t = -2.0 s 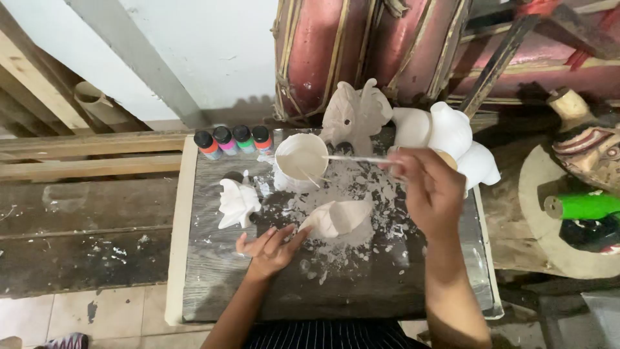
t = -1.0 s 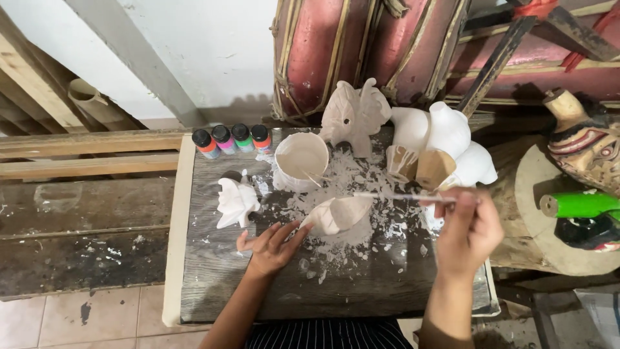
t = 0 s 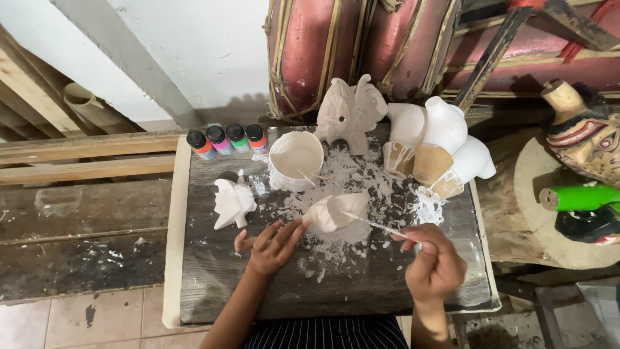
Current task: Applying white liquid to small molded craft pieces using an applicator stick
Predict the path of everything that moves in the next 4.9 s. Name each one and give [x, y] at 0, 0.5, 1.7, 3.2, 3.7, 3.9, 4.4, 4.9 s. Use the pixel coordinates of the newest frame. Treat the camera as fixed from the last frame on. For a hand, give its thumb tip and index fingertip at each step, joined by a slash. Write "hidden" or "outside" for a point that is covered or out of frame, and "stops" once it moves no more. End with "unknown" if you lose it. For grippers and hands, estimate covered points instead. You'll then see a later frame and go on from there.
thin white and blue brush: [384, 228] [387, 233] [382, 236] [391, 217] [389, 219] [385, 220] [348, 143] [289, 147]
left hand: [306, 226]/[306, 226] [304, 226]/[306, 224] [302, 229]/[301, 224] [308, 220]/[302, 223] [303, 222]/[303, 222] [306, 221]/[303, 221] [312, 222]/[310, 220] [306, 226]/[316, 217]
right hand: [423, 239]/[412, 235] [429, 253]/[417, 244] [422, 253]/[409, 245] [426, 235]/[419, 227] [429, 237]/[417, 231] [422, 232]/[411, 227] [375, 144]/[366, 140] [289, 146]/[304, 153]

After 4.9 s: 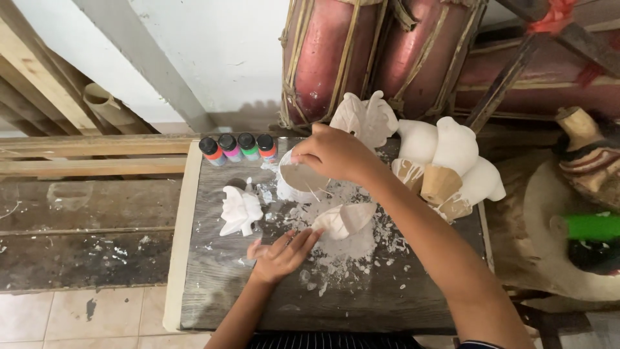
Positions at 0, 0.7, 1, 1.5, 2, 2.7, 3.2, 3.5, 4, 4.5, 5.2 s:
thin white and blue brush: [298, 161] [402, 199] [396, 223] [404, 232] [403, 229] [414, 238] [405, 233] [400, 239] [405, 256] [404, 258] [407, 254]
white pointed puppet head piece: [344, 219] [351, 218] [351, 225] [357, 227] [358, 235] [358, 235] [360, 237] [360, 234] stops
left hand: [310, 240]/[321, 232] [312, 240]/[332, 232] [330, 243]/[343, 231] [338, 247]/[347, 232] [339, 249]/[348, 236] [337, 253]/[347, 240] [333, 254]/[347, 243] [337, 251]/[346, 240] [325, 244]/[338, 235] [330, 241]/[337, 238] [328, 248]/[343, 240]
right hand: [299, 159]/[312, 167] [452, 186]/[432, 192] [446, 220]/[429, 222] [455, 236]/[436, 233] [446, 230]/[428, 229] [471, 243]/[453, 241] [451, 238]/[435, 234] [449, 240]/[427, 238] [444, 264]/[424, 256] [442, 269]/[423, 261] [442, 265]/[423, 254]

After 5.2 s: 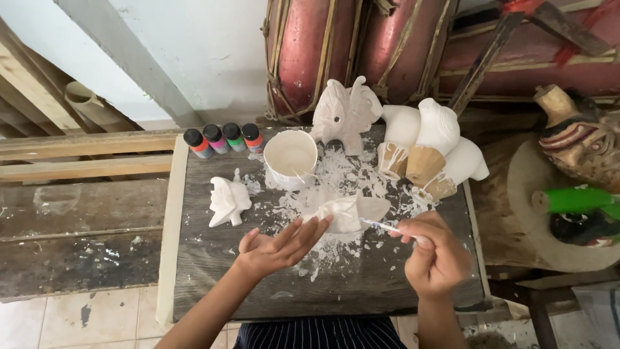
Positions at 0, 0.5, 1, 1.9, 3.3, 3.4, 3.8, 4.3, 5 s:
thin white and blue brush: [389, 228] [379, 217] [388, 220] [413, 227] [386, 219] [387, 215] [390, 216] [397, 221] [397, 229]
white pointed puppet head piece: [349, 212] [350, 220] [349, 224] [348, 224] [350, 232] [350, 233] [351, 231] [349, 225] [347, 220]
left hand: [315, 231]/[329, 221] [316, 236]/[334, 227] [313, 238]/[333, 229] [310, 242]/[332, 227] [297, 245]/[324, 237] [297, 245]/[324, 238] [302, 243]/[329, 238] [306, 235]/[327, 231] [314, 233]/[325, 223]
right hand: [422, 234]/[404, 227] [416, 220]/[401, 215] [436, 220]/[416, 220] [465, 234]/[444, 228] [430, 205]/[408, 217] [432, 201]/[409, 211] [431, 201]/[410, 215] [438, 212]/[415, 221] [440, 234]/[422, 228]

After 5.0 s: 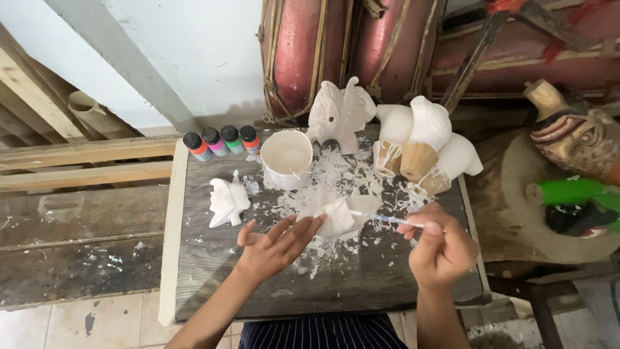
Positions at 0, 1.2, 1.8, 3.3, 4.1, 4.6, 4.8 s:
thin white and blue brush: [389, 220] [360, 223] [339, 149] [386, 172] [376, 198] [370, 196] [361, 199]
white pointed puppet head piece: [343, 215] [330, 200] [330, 202] [324, 199] [326, 196] stops
left hand: [311, 229]/[322, 218] [319, 240]/[307, 203] [311, 239]/[311, 213] [309, 235]/[304, 215] [306, 233]/[310, 214] [307, 225]/[319, 211] [305, 226]/[319, 211]
right hand: [430, 222]/[414, 218] [392, 233]/[380, 229] [383, 142]/[365, 144] [437, 160]/[417, 164] [421, 195]/[399, 201] [414, 198]/[397, 198] [402, 202]/[388, 199]

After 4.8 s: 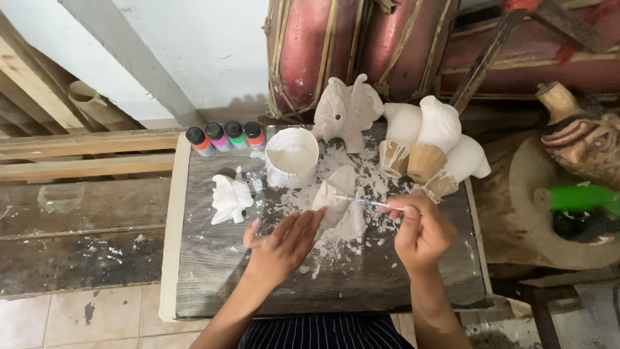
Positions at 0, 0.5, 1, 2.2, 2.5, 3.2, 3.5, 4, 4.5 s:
thin white and blue brush: [368, 203] [366, 201] [367, 202] [363, 209] [371, 206] [394, 224] [380, 219] [387, 223] [370, 230]
right hand: [411, 207]/[395, 203] [396, 206]/[385, 201] [407, 213]/[395, 205] [397, 223]/[386, 213] [408, 219]/[399, 212] [440, 236]/[420, 228] [423, 237]/[407, 224] [428, 243]/[414, 233] [405, 252]/[393, 240]

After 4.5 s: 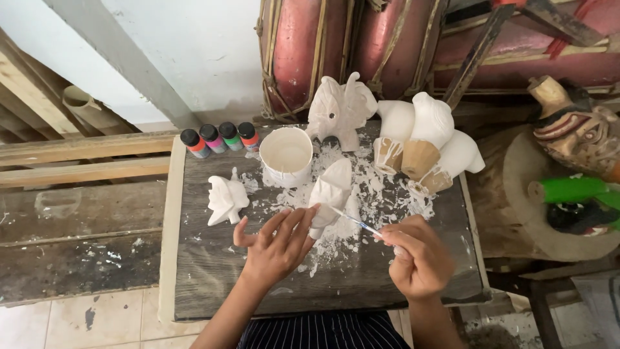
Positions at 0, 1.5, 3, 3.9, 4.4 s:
thin white and blue brush: [364, 226] [370, 232] [403, 233] [376, 224] [376, 216]
white pointed puppet head piece: [329, 194] [330, 195] [321, 196] [324, 182] [326, 177]
left hand: [314, 226]/[315, 210] [317, 230]/[311, 212] [314, 236]/[295, 207] [314, 222]/[302, 200] [309, 218]/[311, 200]
right hand: [398, 247]/[387, 235] [407, 258]/[396, 245] [471, 262]/[447, 251] [420, 251]/[413, 241] [423, 247]/[412, 233]

